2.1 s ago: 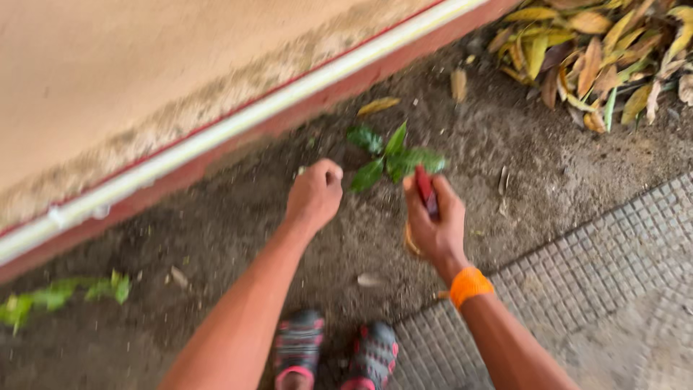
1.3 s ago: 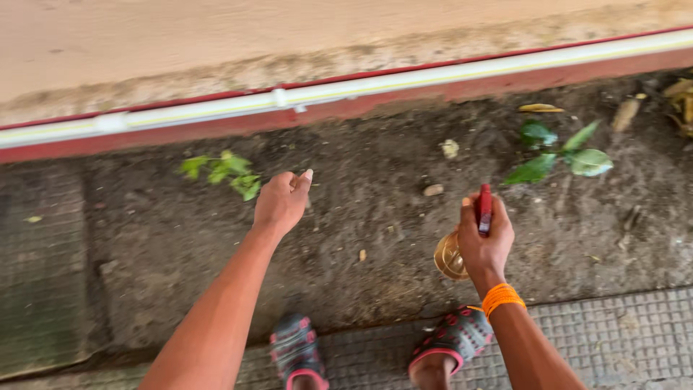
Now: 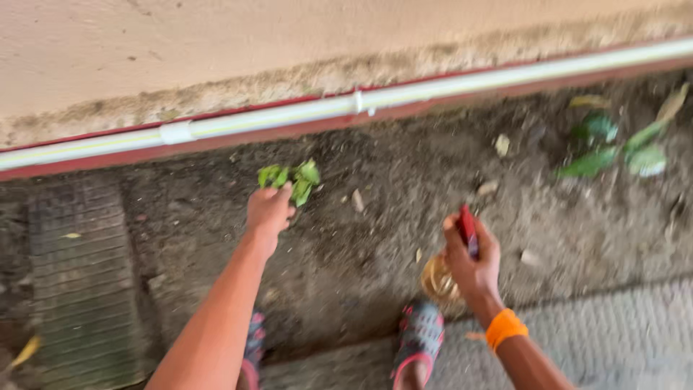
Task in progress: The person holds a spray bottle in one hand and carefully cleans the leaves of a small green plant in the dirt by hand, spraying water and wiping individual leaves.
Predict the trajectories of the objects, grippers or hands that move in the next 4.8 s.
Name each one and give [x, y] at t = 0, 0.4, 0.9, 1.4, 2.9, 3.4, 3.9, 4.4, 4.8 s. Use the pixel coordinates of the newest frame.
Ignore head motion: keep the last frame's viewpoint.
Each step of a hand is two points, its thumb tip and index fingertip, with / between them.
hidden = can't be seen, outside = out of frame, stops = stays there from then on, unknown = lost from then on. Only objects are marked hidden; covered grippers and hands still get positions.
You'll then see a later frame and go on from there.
amber spray bottle with red nozzle: [450, 262] [423, 251] [325, 270] [285, 257] [252, 239] [252, 239] [253, 237] [253, 239] [261, 232]
left hand: [288, 187]/[291, 199] [303, 181]/[287, 162] [318, 191]/[308, 167] [288, 180]/[292, 183] [275, 176]/[266, 175] [275, 180]/[282, 177] [276, 185]/[281, 181] [270, 164]/[278, 171] [276, 163]/[281, 166]
right hand: [447, 224]/[450, 223] [435, 215]/[437, 214] [328, 242]/[329, 241] [295, 228]/[297, 228] [257, 199]/[259, 218] [259, 199]/[260, 220] [260, 197]/[260, 218] [260, 196]/[261, 217] [270, 187]/[270, 206]

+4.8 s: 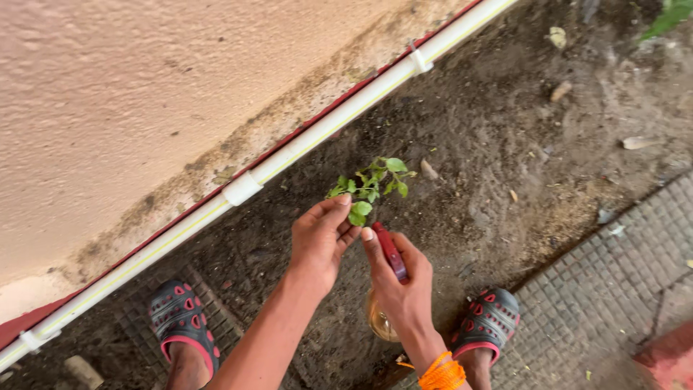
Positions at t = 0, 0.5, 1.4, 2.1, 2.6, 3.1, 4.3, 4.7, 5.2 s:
amber spray bottle with red nozzle: [387, 292] [393, 297] [399, 308] [393, 311] [395, 306] [396, 310] [398, 303] [398, 305] [418, 303]
left hand: [346, 200]/[349, 200] [359, 208]/[361, 206] [364, 218]/[360, 202] [365, 220]/[360, 200] [371, 222]/[366, 196] [370, 224]/[363, 195] [357, 221]/[366, 209] [353, 222]/[362, 215] [350, 217]/[351, 216]
right hand: [367, 236]/[372, 255] [373, 242]/[377, 257] [381, 247]/[385, 270] [373, 248]/[382, 276] [375, 245]/[386, 270] [373, 248]/[384, 272] [372, 243]/[385, 271] [369, 249]/[384, 275] [383, 247]/[396, 272]

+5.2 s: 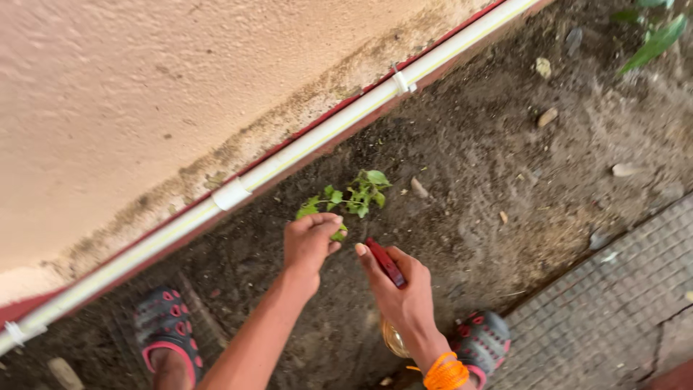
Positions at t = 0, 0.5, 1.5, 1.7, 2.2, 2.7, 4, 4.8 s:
amber spray bottle with red nozzle: [394, 305] [409, 312] [386, 345] [397, 354] [383, 304] [371, 305] [376, 310] [372, 312]
left hand: [338, 221]/[340, 220] [336, 241]/[331, 231] [341, 256]/[337, 239] [338, 266]/[340, 261] [343, 228]/[326, 212] [342, 229]/[312, 189] [352, 241]/[354, 236] [352, 239]/[355, 235]
right hand: [363, 248]/[375, 275] [361, 268]/[388, 286] [340, 301]/[364, 313] [356, 318]/[371, 316] [350, 269]/[356, 271] [343, 261]/[357, 274] [351, 265]/[362, 278] [346, 267]/[359, 285]

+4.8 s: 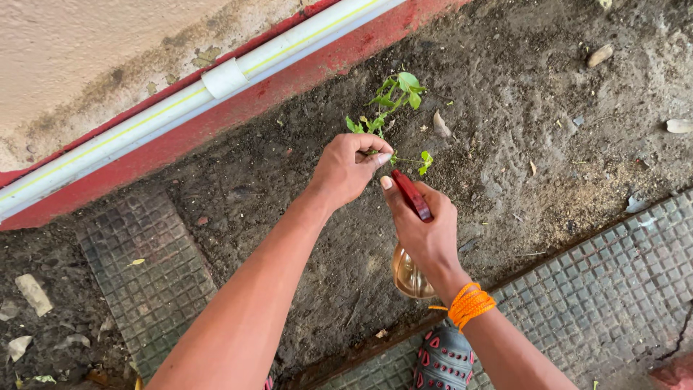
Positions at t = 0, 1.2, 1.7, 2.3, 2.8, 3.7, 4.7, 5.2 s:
amber spray bottle with red nozzle: [415, 245] [412, 249] [418, 240] [403, 218] [404, 232] [402, 236] stops
left hand: [387, 159]/[390, 154] [369, 158]/[382, 135] [370, 162]/[367, 140] [322, 120]/[317, 112] [319, 133]/[326, 134] [335, 142]/[340, 136] [355, 153]/[360, 129] [363, 149]/[360, 132]
right hand: [384, 183]/[397, 212] [376, 186]/[386, 210] [380, 185]/[397, 212] [372, 168]/[384, 181] [364, 191]/[368, 194] [354, 186]/[363, 196] [377, 176]/[376, 195] [381, 177]/[378, 186]

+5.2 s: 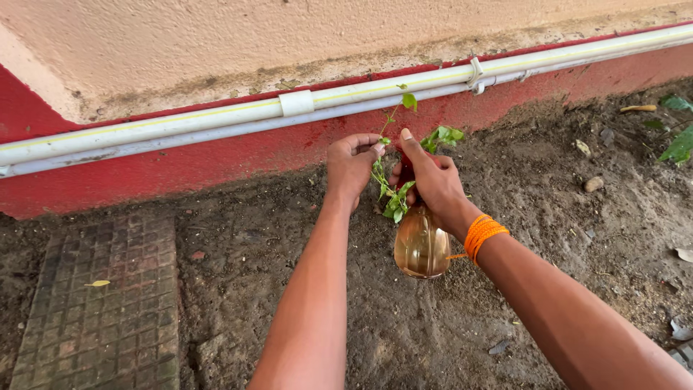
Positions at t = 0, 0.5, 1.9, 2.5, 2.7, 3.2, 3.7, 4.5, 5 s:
left hand: [381, 150]/[378, 139] [379, 149]/[379, 138] [371, 143]/[371, 134] [367, 143]/[369, 134] [367, 142]/[368, 134] [366, 158]/[360, 135] [350, 148]/[347, 153] [358, 142]/[363, 153] [359, 146]/[363, 154]
right hand: [406, 133]/[397, 161] [398, 139]/[392, 170] [388, 147]/[382, 177] [380, 154]/[379, 186] [383, 151]/[382, 182] [383, 155]/[382, 183] [382, 157]/[384, 188] [378, 155]/[383, 192] [383, 153]/[387, 188]

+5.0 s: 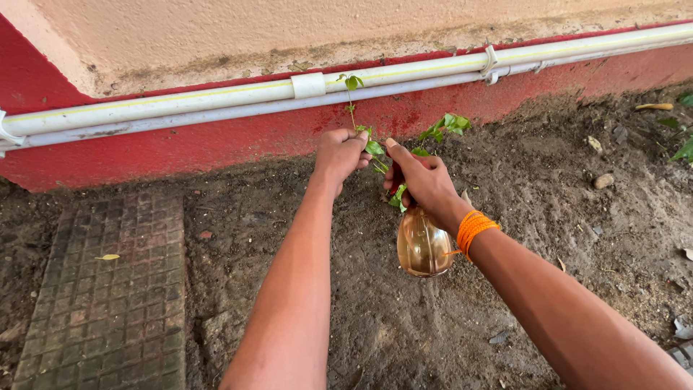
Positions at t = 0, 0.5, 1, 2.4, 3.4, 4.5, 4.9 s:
amber spray bottle with red nozzle: [420, 224] [422, 228] [422, 231] [429, 237] [423, 235] [418, 232] [418, 237]
left hand: [365, 136]/[369, 145] [366, 135]/[368, 139] [369, 138]/[369, 136] [367, 166]/[364, 155] [343, 134]/[359, 146] [347, 137]/[361, 152] [349, 133]/[364, 151]
right hand: [389, 142]/[391, 178] [389, 146]/[386, 176] [385, 147]/[384, 180] [393, 157]/[396, 190] [388, 158]/[393, 195] stops

